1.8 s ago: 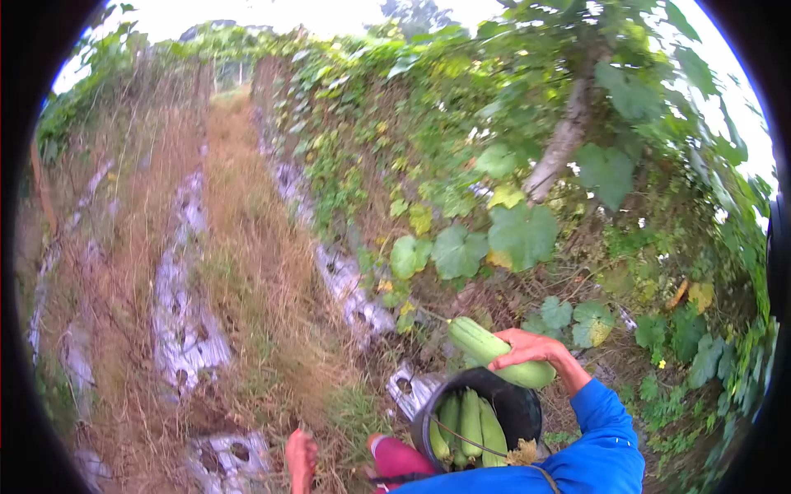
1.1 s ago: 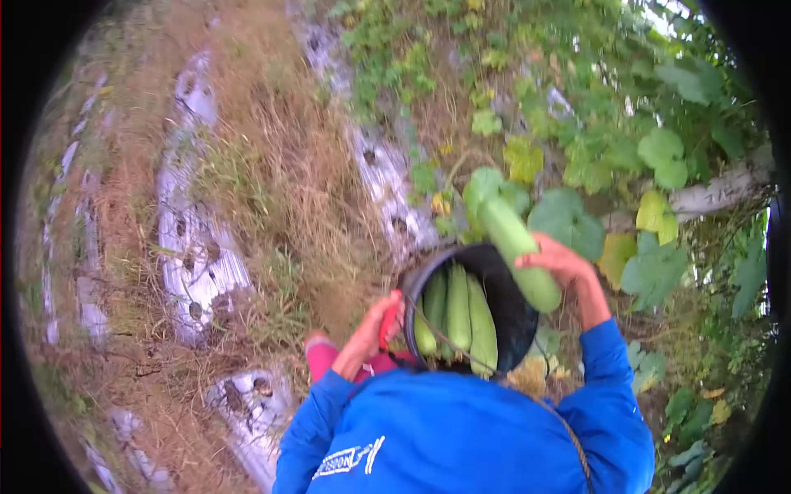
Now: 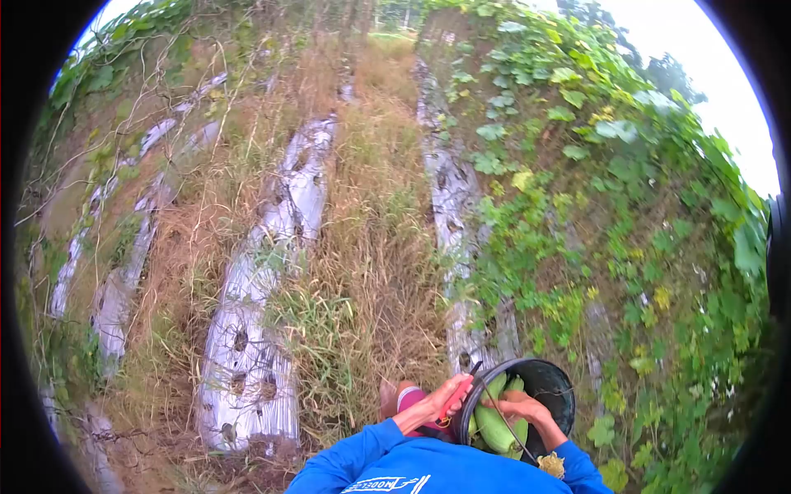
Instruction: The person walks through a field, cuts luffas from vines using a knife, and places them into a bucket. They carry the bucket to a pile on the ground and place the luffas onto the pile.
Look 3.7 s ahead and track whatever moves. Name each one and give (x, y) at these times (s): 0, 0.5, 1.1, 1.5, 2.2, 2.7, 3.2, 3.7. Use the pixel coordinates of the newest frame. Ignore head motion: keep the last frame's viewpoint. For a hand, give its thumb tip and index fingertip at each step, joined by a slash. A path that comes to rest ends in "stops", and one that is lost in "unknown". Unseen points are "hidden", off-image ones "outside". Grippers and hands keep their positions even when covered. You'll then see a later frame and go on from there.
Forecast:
red-handled knife: (459, 393) (463, 272) (390, 179) (379, 133) (385, 107) (375, 96) (383, 89) (390, 75)
black bucket of luffas: (517, 410) (499, 260) (457, 181) (454, 155) (448, 117) (435, 98) (433, 91) (430, 78)
pale green luffa: (494, 426) (506, 347) stops
left hand: (464, 376)/(468, 391) (466, 256)/(473, 272) (392, 168)/(398, 178) (381, 126)/(386, 132) (385, 103)/(388, 107) (375, 92)/(377, 95) (383, 86)/(384, 89) (391, 74)/(392, 75)
right hand: (490, 405)/(498, 414) (506, 255)/(509, 265) (457, 178)/(461, 183) (453, 157)/(453, 165) (449, 124)/(447, 131) (439, 101)/(439, 108) (436, 95)/(435, 101) (433, 82)/(433, 85)

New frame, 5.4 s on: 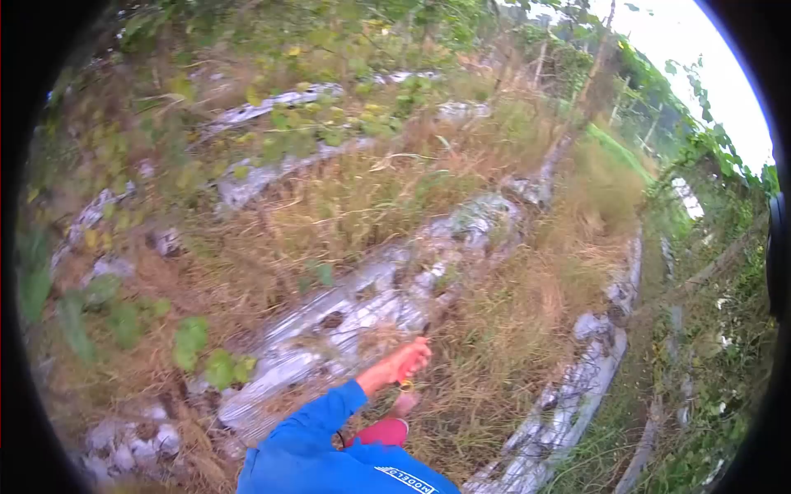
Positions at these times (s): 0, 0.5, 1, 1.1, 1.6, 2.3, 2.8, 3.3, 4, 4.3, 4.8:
red-handled knife: (413, 359) (537, 276) (547, 234) (564, 223) (574, 194) (580, 169) (595, 163) (617, 155) (625, 159) (626, 156) (620, 148)
black bucket of luffas: hidden (568, 415) (610, 347) (618, 324) (628, 265) (635, 216) (638, 200) (642, 191) (648, 183) (648, 176) (644, 163)
left hand: (422, 351)/(424, 358) (547, 269)/(546, 275) (549, 227)/(551, 233) (568, 219)/(568, 223) (577, 190)/(577, 194) (581, 166)/(580, 169) (596, 162)/(596, 164) (619, 155)/(619, 157) (627, 157)/(626, 161) (627, 156)/(627, 157) (621, 148)/(621, 149)
right hand: (507, 492)/(500, 493) (593, 396)/(585, 403) (626, 332)/(619, 337) (630, 309)/(624, 314) (635, 258)/(632, 263) (637, 212)/(636, 216) (636, 196)/(635, 199) (644, 190)/(642, 193) (648, 180)/(646, 184) (647, 175)/(646, 179) (646, 164)/(645, 166)

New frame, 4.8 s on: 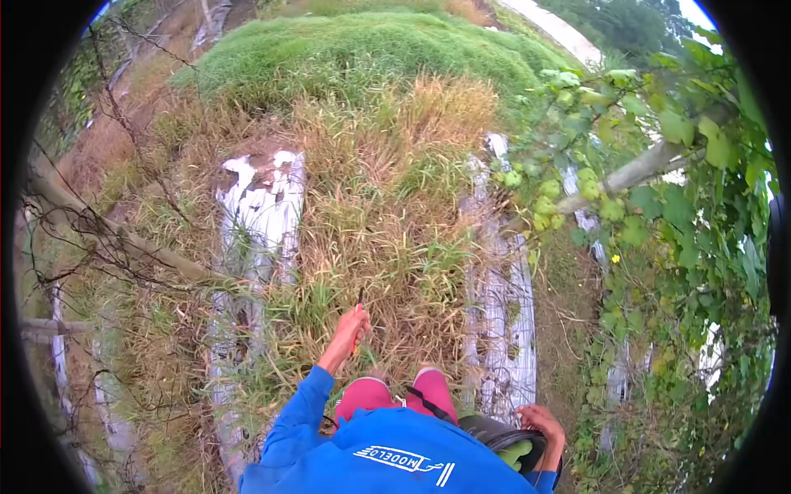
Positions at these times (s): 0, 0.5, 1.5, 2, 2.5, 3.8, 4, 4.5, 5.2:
red-handled knife: (358, 326) (324, 213) (288, 99) (295, 62) (327, 20) outside outside (275, 5) outside
black bucket of luffas: (509, 447) (482, 305) (416, 102) (405, 68) (413, 35) outside outside outside outside
left hand: (365, 313)/(365, 318) (326, 211)/(329, 217) (291, 96)/(292, 100) (298, 58)/(299, 62) (329, 19)/(330, 21) outside outside (276, 5)/(278, 5) outside
right hand: (525, 410)/(518, 413) (481, 262)/(480, 271) (422, 86)/(422, 96) (406, 58)/(409, 65) (415, 29)/(417, 34) outside outside outside outside

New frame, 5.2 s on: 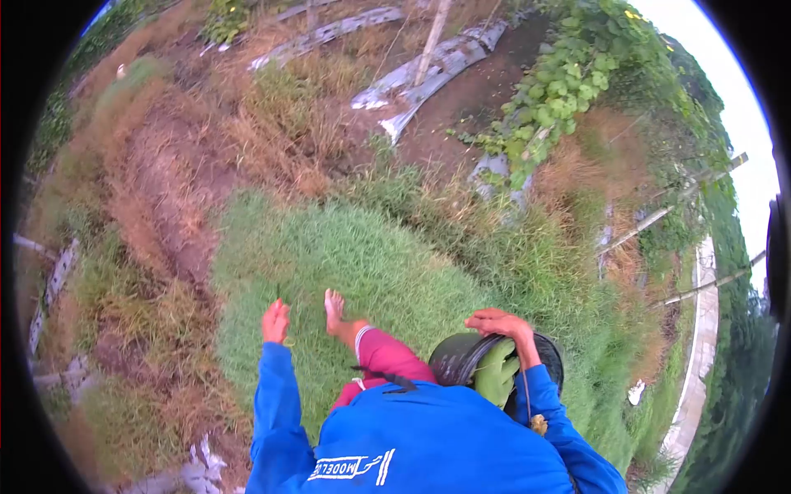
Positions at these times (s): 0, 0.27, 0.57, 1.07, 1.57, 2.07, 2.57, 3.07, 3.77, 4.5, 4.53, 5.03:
red-handled knife: (279, 309) (214, 315) (216, 309) (199, 242) (210, 165) (259, 140) (327, 103) (368, 84) (462, 62) (463, 43) (464, 42) (467, 36)
black bucket of luffas: (497, 370) (453, 301) (410, 225) (347, 193) (279, 161) (303, 184) (371, 143) (460, 88) (510, 65) (509, 54) (508, 56) (519, 52)
left hand: (283, 308)/(283, 308) (218, 312)/(221, 319) (219, 304)/(223, 310) (202, 241)/(203, 246) (214, 166)/(214, 170) (261, 141)/(259, 146) (331, 103)/(329, 108) (372, 84)/(371, 85) (464, 63)/(461, 65) (465, 44)/(463, 46) (466, 43)/(464, 45) (468, 37)/(468, 39)
right hand: (471, 320)/(473, 324) (430, 252)/(433, 262) (392, 201)/(404, 216) (365, 176)/(368, 192) (324, 174)/(328, 193) (334, 199)/(332, 213) (397, 167)/(392, 177) (453, 140)/(449, 144) (514, 82)/(510, 81) (513, 65)/(511, 69) (512, 66)/(510, 70) (517, 60)/(515, 63)

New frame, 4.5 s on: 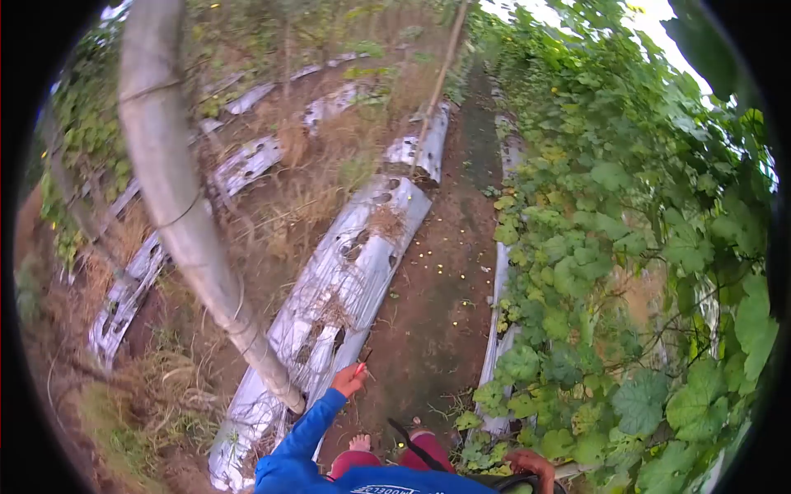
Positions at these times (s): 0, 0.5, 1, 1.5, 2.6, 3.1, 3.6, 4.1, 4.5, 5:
red-handled knife: (361, 369) (374, 272) hidden hidden (457, 136) (474, 108) (470, 112) (481, 93) (509, 79) (525, 83)
black bucket of luffas: (507, 485) (543, 366) (564, 256) (554, 214) (538, 147) (530, 122) (524, 114) (532, 82) stops
left hand: (364, 376)/(361, 378) (380, 275)/(380, 280) (437, 215)/(436, 218) (462, 172)/(460, 178) (460, 137)/(459, 139) (476, 107)/(476, 110) (472, 112)/(472, 114) (483, 93)/(482, 95) (509, 79)/(509, 81) (525, 83)/(525, 84)
right hand: (514, 461)/(506, 460) (524, 352)/(518, 359) (530, 257)/(525, 264) (538, 229)/(534, 233) (528, 162)/(524, 167) (526, 135)/(524, 141) (527, 126)/(526, 131) (527, 96)/(527, 98) (537, 75)/(538, 75) (550, 60)/(552, 61)

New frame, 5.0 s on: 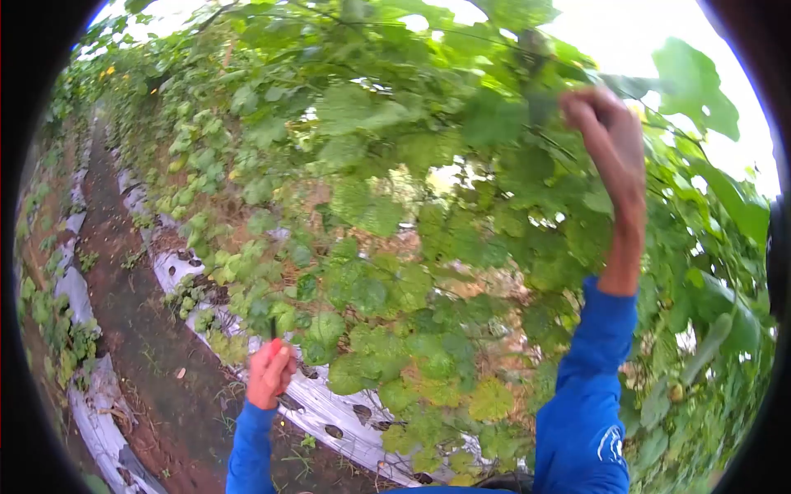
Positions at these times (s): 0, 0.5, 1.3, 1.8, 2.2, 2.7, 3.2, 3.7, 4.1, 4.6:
red-handled knife: (276, 347) (296, 319) (504, 130) (545, 107) (527, 126) (508, 162) (520, 157) (519, 159) (478, 182) (416, 221)
pale green luffa: hidden hidden hidden hidden (573, 136) (567, 163) (569, 171) (572, 177) (555, 191) (493, 274)
left hand: (285, 350)/(292, 357) (303, 322)/(308, 331) (514, 142)/(504, 155) (550, 112)/(543, 113) (538, 132)/(528, 135) (514, 167)/(495, 172) (521, 159)/(507, 165) (517, 165)/(506, 170) (512, 183)/(504, 174) (413, 229)/(407, 242)
right hand: (571, 109)/(564, 106) (586, 110)/(583, 95) (565, 124)/(563, 91) (556, 123)/(554, 106) (590, 120)/(580, 113) (583, 160)/(577, 150) (587, 162)/(577, 154) (579, 166)/(574, 157) (560, 180)/(554, 177) (471, 287)/(463, 282)

